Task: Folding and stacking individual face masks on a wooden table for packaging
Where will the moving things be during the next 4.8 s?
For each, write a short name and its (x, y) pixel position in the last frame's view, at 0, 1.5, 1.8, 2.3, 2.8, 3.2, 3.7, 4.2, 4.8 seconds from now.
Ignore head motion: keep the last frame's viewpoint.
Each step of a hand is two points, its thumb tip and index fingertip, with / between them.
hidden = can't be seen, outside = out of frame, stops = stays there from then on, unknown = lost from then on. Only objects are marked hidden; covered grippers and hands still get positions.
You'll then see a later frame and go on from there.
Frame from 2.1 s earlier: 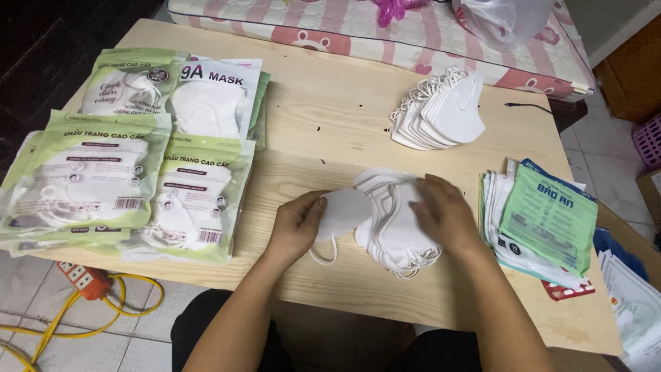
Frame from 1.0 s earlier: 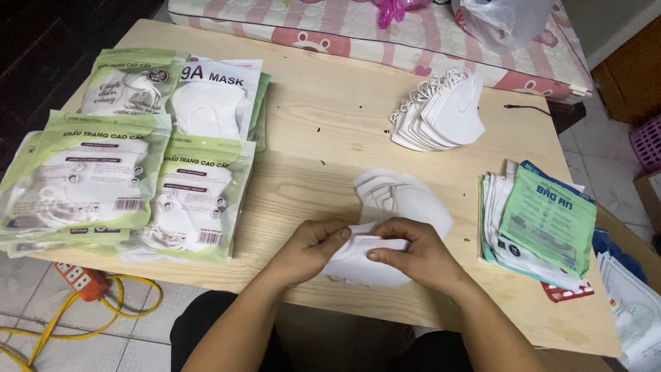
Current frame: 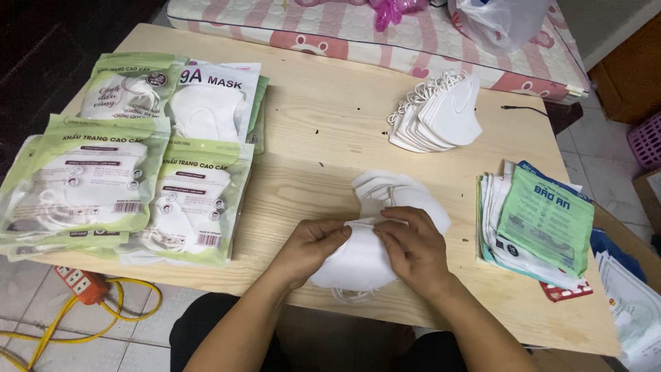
bunch of white face masks: (356, 258) (358, 266) (361, 255) (335, 221) (328, 195) (353, 253) (354, 260) (353, 244) (354, 261)
white folded face mask: hidden hidden hidden (406, 225) (396, 239) (362, 260) hidden hidden hidden
left hand: (348, 229)/(356, 229) (348, 241)/(363, 244) (345, 238)/(354, 235) (314, 205)/(320, 199) (311, 200)/(317, 192) (334, 233)/(346, 236) (341, 231)/(353, 232) (339, 220)/(346, 222) (347, 233)/(356, 231)
right hand: (383, 230)/(376, 228) (368, 244)/(369, 238) (387, 222)/(382, 219) (409, 217)/(420, 187) (427, 219)/(427, 210) (388, 234)/(386, 224) (376, 234)/(375, 223) (389, 230)/(388, 222) (374, 231)/(374, 224)

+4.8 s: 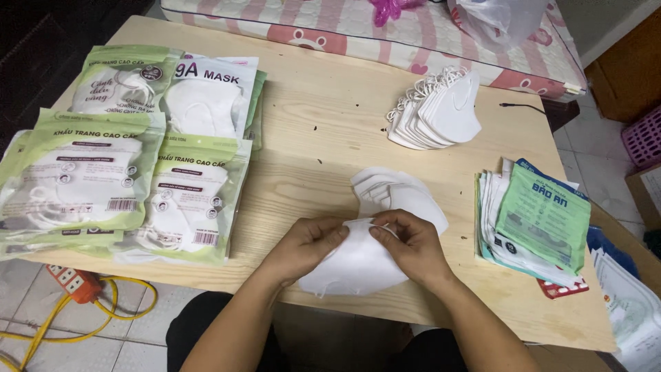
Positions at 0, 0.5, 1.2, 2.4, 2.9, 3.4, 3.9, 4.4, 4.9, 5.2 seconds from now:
bunch of white face masks: (353, 259) (332, 229) (330, 226) (350, 253) (346, 251) (345, 248) (349, 254) (346, 247) (330, 223) (332, 223)
white folded face mask: hidden (402, 226) (403, 225) (356, 257) hidden hidden hidden hidden hidden hidden
left hand: (346, 231)/(355, 229) (318, 209)/(323, 196) (318, 206)/(323, 198) (335, 225)/(342, 221) (334, 217)/(346, 218) (338, 219)/(342, 216) (339, 223)/(346, 220) (340, 225)/(344, 215) (314, 204)/(317, 191) (318, 206)/(321, 192)
right hand: (374, 229)/(374, 222) (407, 212)/(412, 186) (416, 206)/(427, 192) (375, 228)/(372, 219) (372, 224)/(370, 214) (371, 220)/(367, 213) (364, 230)/(366, 219) (368, 224)/(372, 210) (405, 213)/(416, 186) (418, 204)/(419, 188)

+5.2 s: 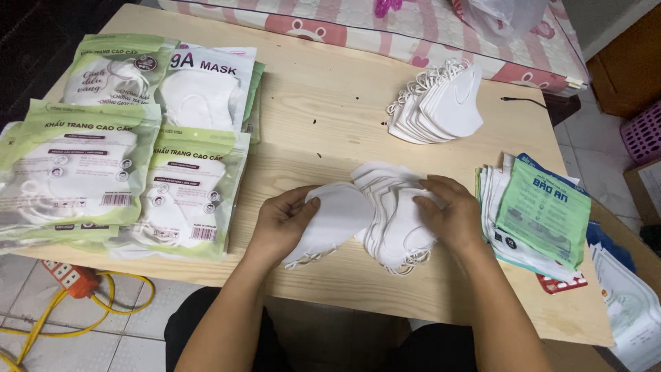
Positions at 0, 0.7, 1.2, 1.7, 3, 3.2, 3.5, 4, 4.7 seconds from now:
bunch of white face masks: (333, 219) (337, 217) (345, 253) (335, 231) (334, 242) (348, 250) (347, 251) (324, 222) (343, 249)
white folded face mask: (407, 225) (395, 248) (352, 262) hidden hidden hidden hidden hidden hidden
white folded face mask: hidden hidden hidden (405, 222) (362, 272) (355, 255) hidden hidden hidden
white folded face mask: hidden hidden hidden hidden hidden hidden hidden (404, 223) (351, 251)
left hand: (319, 201)/(321, 187) (324, 205)/(329, 191) (342, 229)/(349, 217) (327, 211)/(330, 198) (339, 224)/(344, 214) (339, 228)/(346, 218) (347, 227)/(351, 215) (316, 202)/(318, 190) (340, 226)/(345, 211)
right hand: (419, 200)/(420, 184) (417, 220)/(415, 210) (361, 228)/(364, 222) (409, 201)/(413, 179) (379, 233)/(377, 224) (368, 228)/(368, 217) (365, 227)/(365, 217) (402, 207)/(403, 183) (366, 232)/(365, 220)

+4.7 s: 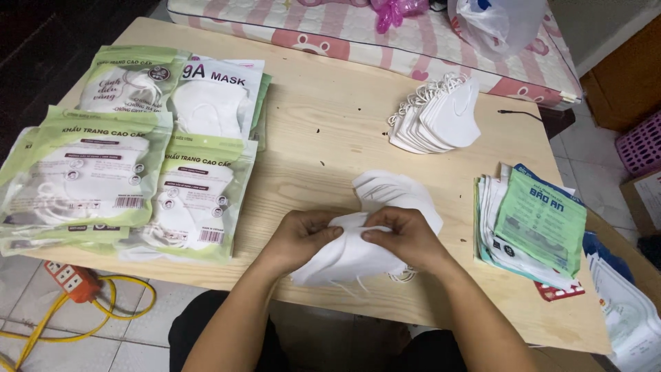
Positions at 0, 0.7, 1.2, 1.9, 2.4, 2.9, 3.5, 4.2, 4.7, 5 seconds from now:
bunch of white face masks: (346, 253) (322, 210) (339, 223) (353, 242) (356, 215) (354, 237) (355, 229) (337, 252) (342, 254) (344, 253)
fanned pile of white face masks: (397, 196) (406, 208) (423, 183) (416, 191) stops
left hand: (344, 231)/(348, 217) (286, 188)/(287, 179) (310, 200)/(312, 197) (315, 194)/(331, 201) (310, 182)/(337, 190) (343, 220)/(343, 213) (323, 198)/(343, 198) (322, 200)/(340, 213) (330, 196)/(346, 212) (328, 197)/(343, 211)
right hand: (369, 238)/(368, 226) (382, 266)/(369, 233) (391, 226)/(401, 194) (359, 244)/(359, 219) (370, 246)/(372, 233) (409, 221)/(398, 202) (361, 247)/(366, 224) (356, 278)/(349, 251) (360, 270)/(349, 253) (363, 258)/(357, 230)

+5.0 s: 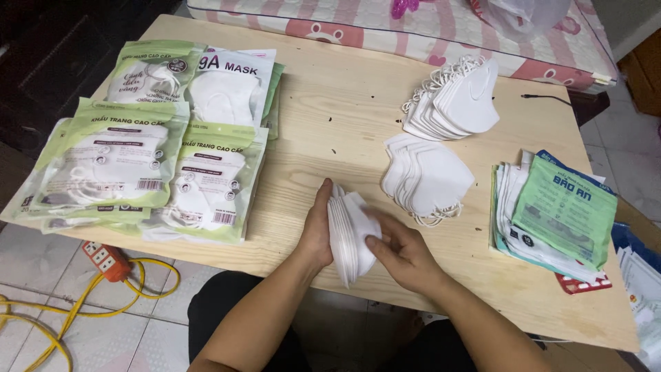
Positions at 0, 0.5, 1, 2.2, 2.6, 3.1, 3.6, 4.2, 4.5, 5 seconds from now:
bunch of white face masks: (351, 235) (352, 236) (353, 236) (355, 236) (355, 236) (354, 236) (355, 234) (354, 234) (361, 219) (367, 192)
left hand: (336, 180)/(353, 196) (336, 182)/(352, 198) (336, 182)/(349, 197) (335, 183)/(345, 193) (334, 182)/(346, 193) (335, 181)/(347, 192) (334, 180)/(347, 192) (331, 179)/(340, 192) (335, 170)/(329, 175) (368, 206)/(361, 196)
right hand: (369, 239)/(363, 211) (369, 242)/(361, 220) (361, 246)/(358, 220) (362, 245)/(356, 227) (368, 237)/(356, 222) (368, 237)/(357, 220) (367, 237)/(362, 214) (365, 242)/(367, 200) (377, 226)/(379, 202) (395, 218)/(398, 192)

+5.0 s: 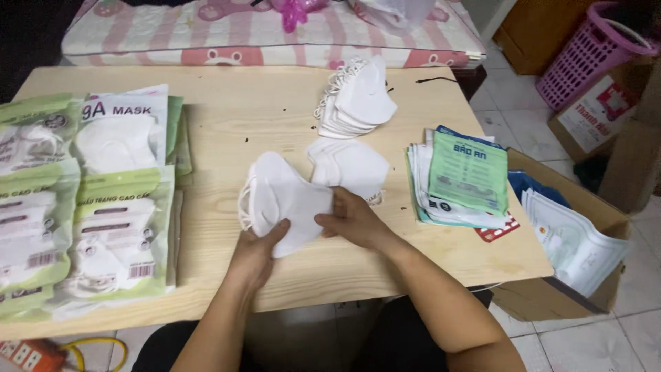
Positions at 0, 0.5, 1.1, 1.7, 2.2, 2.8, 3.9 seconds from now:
bunch of white face masks: (286, 204) (191, 185) (181, 179) (189, 184) (274, 197) (385, 247) (340, 253)
green Bao An mask pouch: (468, 170) (467, 172) (464, 172) (354, 256) (271, 288) (266, 258) (268, 237)
left hand: (290, 217)/(284, 209) (201, 201)/(187, 179) (189, 203)/(178, 181) (193, 203)/(179, 183) (277, 218)/(278, 213) (315, 275)/(305, 259) (307, 253)/(304, 240)
right hand: (317, 221)/(316, 196) (451, 213)/(453, 201) (453, 210)/(455, 202) (329, 224)/(321, 201) (298, 219)/(296, 203) (393, 244)/(392, 228) (347, 251)/(345, 233)

